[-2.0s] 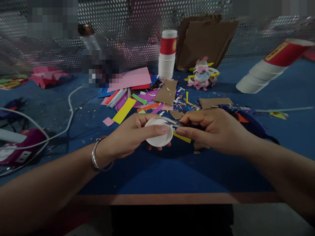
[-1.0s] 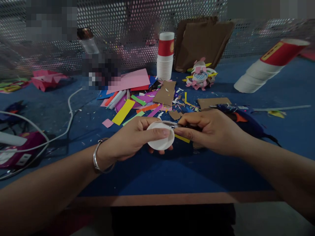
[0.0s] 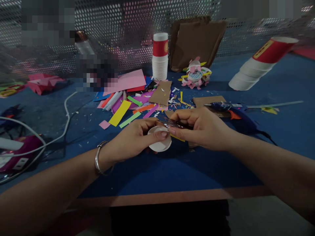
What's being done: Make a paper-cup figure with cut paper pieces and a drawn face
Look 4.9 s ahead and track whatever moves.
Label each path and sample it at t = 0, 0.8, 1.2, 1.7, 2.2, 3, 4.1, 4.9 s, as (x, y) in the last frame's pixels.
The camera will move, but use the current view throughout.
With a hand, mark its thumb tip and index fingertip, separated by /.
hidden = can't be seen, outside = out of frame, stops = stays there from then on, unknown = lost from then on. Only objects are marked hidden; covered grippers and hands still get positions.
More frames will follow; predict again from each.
white paper cup base: (159, 139) (157, 128) (163, 128) (161, 130) (152, 113) (153, 115) (155, 117) (156, 116)
small metal scissors: (172, 124) (184, 105) (173, 116) (172, 115) (170, 118) (168, 124) (167, 122) (167, 125)
left hand: (172, 140)/(167, 138) (167, 137)/(160, 131) (169, 135)/(167, 134) (166, 144)/(156, 134) (157, 127)/(146, 123) (155, 125)/(148, 125) (156, 128)/(153, 127) (151, 127)/(154, 129)
right hand: (167, 133)/(172, 133) (170, 111)/(179, 114) (162, 126)/(169, 127) (163, 130)/(168, 127) (164, 124)/(162, 124) (161, 131)/(166, 135) (163, 126)/(168, 133) (164, 130)/(169, 136)

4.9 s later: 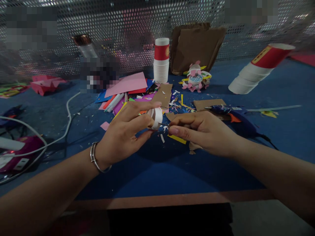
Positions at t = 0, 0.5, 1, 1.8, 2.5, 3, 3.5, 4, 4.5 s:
white paper cup base: (157, 118) (153, 132) (156, 144) (161, 140) (160, 131) (159, 133) (158, 131) (159, 134) (162, 135)
small metal scissors: (168, 127) (178, 124) (173, 132) (179, 122) (172, 131) (171, 128) (176, 108) (173, 119) (175, 117)
left hand: (152, 128)/(156, 131) (157, 129)/(156, 131) (163, 140)/(158, 146) (172, 141)/(166, 141) (160, 136)/(163, 134) (169, 137)/(162, 140) (167, 132)/(161, 132) (170, 135)/(164, 130) (162, 129)/(164, 127)
right hand: (166, 132)/(170, 138) (163, 135)/(169, 130) (161, 140)/(167, 141) (166, 134)/(176, 136) (165, 138)/(178, 139) (166, 136)/(186, 142) (174, 114)/(183, 128) (163, 130)/(169, 132) (165, 131)/(173, 131)

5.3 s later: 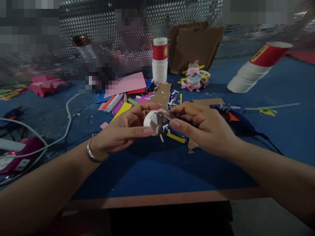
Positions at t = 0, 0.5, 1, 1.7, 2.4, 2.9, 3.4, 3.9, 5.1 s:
white paper cup base: (153, 123) (152, 117) (152, 119) (149, 120) (155, 131) (157, 142) (159, 139) (154, 134) (158, 131)
small metal scissors: (171, 117) (167, 127) (167, 127) (166, 127) (172, 121) (173, 125) (173, 119) (173, 121) (173, 117)
left hand: (155, 131)/(160, 109) (159, 133)/(155, 109) (158, 135)/(158, 110) (154, 129)/(158, 111) (161, 129)/(166, 131) (170, 145)/(165, 142) (167, 141)/(163, 141) (166, 132)/(156, 131) (167, 131)/(153, 125)
right hand: (166, 123)/(168, 120) (163, 134)/(164, 133) (163, 132)/(166, 135) (163, 132)/(169, 137) (167, 130)/(173, 127) (159, 135)/(170, 135) (161, 131)/(171, 130) (161, 132)/(169, 133) (168, 128)/(173, 130)

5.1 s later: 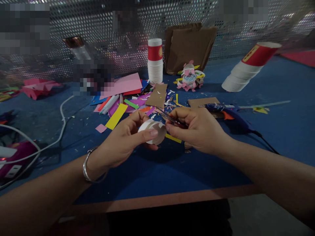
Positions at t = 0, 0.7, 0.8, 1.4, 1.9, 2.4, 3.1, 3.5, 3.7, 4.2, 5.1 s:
white paper cup base: (153, 132) (147, 131) (147, 131) (148, 132) (149, 132) (148, 133) (153, 144) (147, 139) (151, 135) (155, 131) (163, 136)
white paper cup base: hidden (130, 122) (130, 123) (131, 123) (131, 123) (129, 120) (136, 129) (132, 123) (131, 124) (132, 123) (140, 121)
small metal scissors: (168, 117) (160, 120) (160, 120) (160, 122) (160, 123) (165, 121) (169, 124) (170, 113) (176, 116) (166, 118) (160, 116)
left hand: (162, 131)/(149, 126) (155, 127)/(147, 118) (156, 128)/(146, 119) (157, 129)/(147, 119) (156, 129)/(150, 121) (155, 130)/(152, 122) (161, 133)/(155, 129) (157, 128)/(150, 128) (156, 125)/(148, 121) (154, 117)/(147, 118) (139, 112)/(152, 109)
right hand: (163, 129)/(169, 130) (158, 126)/(164, 132) (158, 126)/(164, 133) (158, 126)/(165, 137) (158, 126)/(165, 136) (160, 123)/(170, 138) (153, 130)/(163, 134) (157, 123)/(166, 128) (160, 123)/(165, 122) (156, 128)/(166, 132) (157, 120)/(161, 129)

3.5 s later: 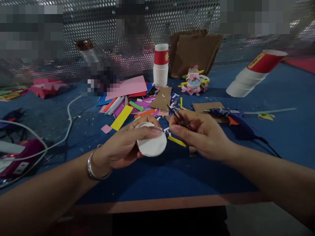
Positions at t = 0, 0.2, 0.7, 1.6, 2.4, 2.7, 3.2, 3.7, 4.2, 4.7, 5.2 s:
white paper cup base: (153, 142) (157, 138) (161, 133) (168, 139) (168, 139) (168, 139) (166, 138) (172, 139) (171, 139) (161, 128) (161, 128)
white paper cup base: (145, 126) (142, 126) (143, 125) (150, 124) (147, 137) (152, 139) (153, 143) (151, 142) (149, 142) stops
small metal scissors: (179, 117) (183, 120) (173, 121) (167, 120) (179, 121) (180, 126) (180, 130) (178, 125) (178, 125) (182, 125) (183, 127)
left hand: (165, 131)/(158, 130) (164, 129)/(155, 124) (162, 120)/(154, 121) (146, 115)/(159, 112) (152, 125)/(153, 125) (160, 145)/(163, 130) (166, 146)/(164, 132) (173, 151)/(163, 127) (170, 146)/(164, 133) (156, 126)/(158, 118) (137, 118)/(137, 118)
right hand: (167, 127)/(174, 131) (168, 126)/(171, 126) (163, 131)/(172, 135) (166, 123)/(168, 132) (173, 126)/(180, 124) (175, 129)/(178, 122) (176, 133)/(175, 125) (177, 127)/(179, 122) (177, 128)/(179, 122) (181, 128)/(184, 123) (183, 131)/(186, 125)

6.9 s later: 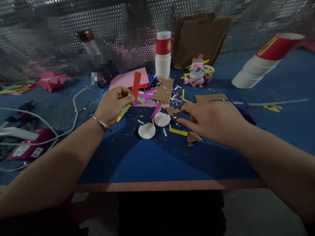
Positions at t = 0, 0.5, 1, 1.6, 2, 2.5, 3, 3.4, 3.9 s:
small metal scissors: (181, 117) (181, 117) (181, 117) (181, 117) (183, 119) (183, 121) (185, 104) (180, 103) (169, 108)
light green paper strip: (125, 108) (134, 106) (128, 99) (123, 105) (123, 104) (123, 105) (124, 100) (150, 115) (160, 116)
orange paper strip: (136, 86) (142, 99) (141, 98) (141, 96) (141, 94) (140, 97) (142, 104) stops
left hand: (136, 99)/(132, 96) (138, 108)/(136, 107) (133, 95)/(134, 99) (133, 92)/(136, 94) (133, 95)/(135, 92) (133, 95)/(136, 93) (131, 90)/(134, 86) (152, 109)/(146, 105) (161, 108)/(157, 110)
right hand: (181, 119)/(188, 116) (179, 118)/(185, 116) (185, 104)/(188, 105) (184, 120)/(193, 123) (187, 125)/(188, 121) (190, 125)/(195, 130) (191, 110)/(195, 112) (187, 109)/(186, 108) (169, 109)/(169, 110)

